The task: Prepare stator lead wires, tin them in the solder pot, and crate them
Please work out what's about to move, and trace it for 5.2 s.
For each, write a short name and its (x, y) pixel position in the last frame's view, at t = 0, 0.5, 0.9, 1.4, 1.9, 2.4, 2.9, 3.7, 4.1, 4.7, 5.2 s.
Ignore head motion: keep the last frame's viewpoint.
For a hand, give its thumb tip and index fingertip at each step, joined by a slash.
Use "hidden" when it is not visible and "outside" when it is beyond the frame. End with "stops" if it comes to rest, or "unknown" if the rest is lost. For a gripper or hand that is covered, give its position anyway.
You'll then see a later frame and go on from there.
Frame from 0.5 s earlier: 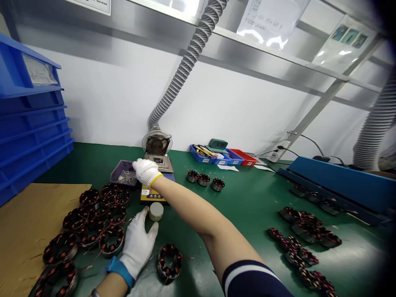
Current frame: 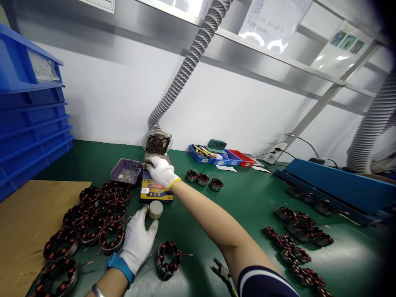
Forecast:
thin metal scraper: (145, 163) (160, 173) stops
round whitish jar lid: (156, 207) (156, 207) (156, 207) (156, 207) (157, 207) (163, 208) (172, 213) (186, 220) stops
copper-wound stator ring: (168, 259) (168, 259) (169, 258) (184, 277) (184, 277) (184, 277) (184, 277) (188, 253) (196, 252) (194, 249) (190, 240)
left hand: (151, 218)/(148, 206) (155, 217)/(150, 207) (172, 280)/(166, 235) (166, 236)/(151, 213) (161, 216)/(144, 197) (160, 219)/(148, 198) (164, 221)/(149, 199) (190, 264)/(179, 230) (194, 256)/(177, 268) (197, 264)/(182, 276) (181, 250)/(173, 238)
right hand: (147, 165)/(144, 160) (170, 183)/(165, 173) (220, 275)/(208, 257) (212, 267)/(202, 238) (167, 222)/(167, 201) (162, 214)/(161, 198) unknown

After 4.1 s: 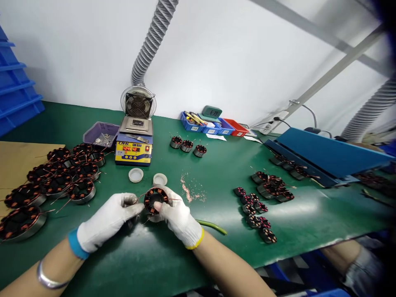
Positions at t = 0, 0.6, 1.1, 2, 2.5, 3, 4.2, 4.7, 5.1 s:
copper-wound stator ring: (156, 203) (155, 201) (153, 194) (142, 163) (131, 180) (131, 190) (148, 117) (144, 111) (144, 99)
left hand: (148, 205)/(135, 215) (152, 211)/(139, 220) (142, 202)/(140, 193) (125, 182)/(125, 179) (137, 187)/(136, 172) (139, 182)/(136, 177) (147, 208)/(144, 209) (145, 205)/(144, 206) (144, 204)/(144, 205)
right hand: (154, 204)/(153, 187) (152, 202)/(152, 191) (149, 192)/(151, 182) (137, 170)/(145, 157) (126, 178)/(141, 164) (133, 182)/(133, 178) (144, 122)/(155, 111) (140, 115)/(150, 108) (143, 108)/(146, 92)

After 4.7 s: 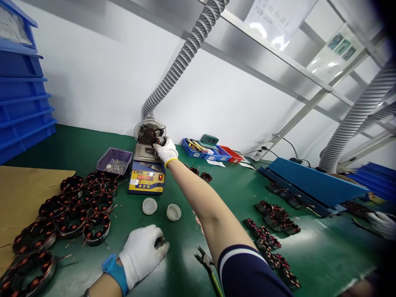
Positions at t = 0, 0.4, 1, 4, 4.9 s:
copper-wound stator ring: (158, 140) (162, 132) (148, 137) hidden hidden
copper-wound stator ring: (97, 229) (97, 229) (97, 229) hidden (157, 267)
left hand: (162, 243)/(160, 244) (162, 242)/(161, 244) (164, 242)/(162, 243) (159, 276)/(161, 252) (153, 296)/(167, 266)
right hand: (154, 144)/(162, 137) (159, 138)/(163, 125) (149, 144)/(147, 146) outside (167, 273)/(159, 245)

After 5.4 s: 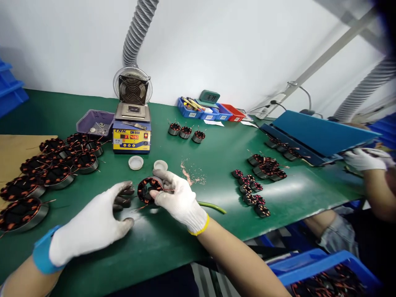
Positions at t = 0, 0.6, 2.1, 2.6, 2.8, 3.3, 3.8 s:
copper-wound stator ring: (150, 191) (146, 194) (144, 151) (114, 184) (125, 190) (146, 147) (146, 116)
left hand: (133, 212)/(135, 187) (139, 209)/(129, 208) (129, 192)/(123, 174) (128, 192)/(116, 174) (133, 195)/(127, 172) (131, 200)/(131, 179) (135, 211)/(137, 190)
right hand: (149, 193)/(150, 172) (147, 195)/(147, 176) (141, 155)/(145, 143) (116, 191)/(121, 172) (124, 181)/(128, 178) (140, 151)/(148, 138) (140, 119)/(150, 107)

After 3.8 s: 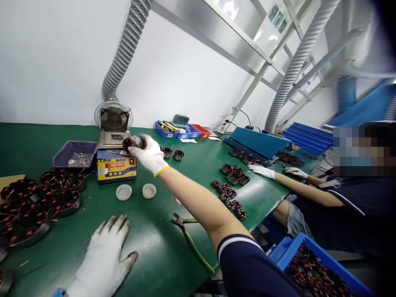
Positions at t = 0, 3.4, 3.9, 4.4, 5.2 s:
copper-wound stator ring: (66, 202) hidden hidden hidden (122, 230)

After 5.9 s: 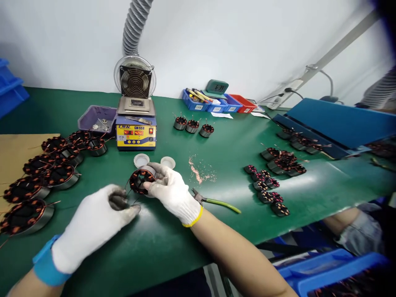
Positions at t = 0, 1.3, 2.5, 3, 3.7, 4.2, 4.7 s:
copper-wound stator ring: (142, 182) (140, 186) (148, 145) (145, 147) (114, 181) (146, 146) (146, 141)
right hand: (143, 185)/(145, 166) (142, 190)/(145, 167) (141, 151)/(149, 135) (141, 154)/(147, 138) (108, 193)/(124, 166) (142, 152)/(147, 140) (145, 146)/(150, 132)

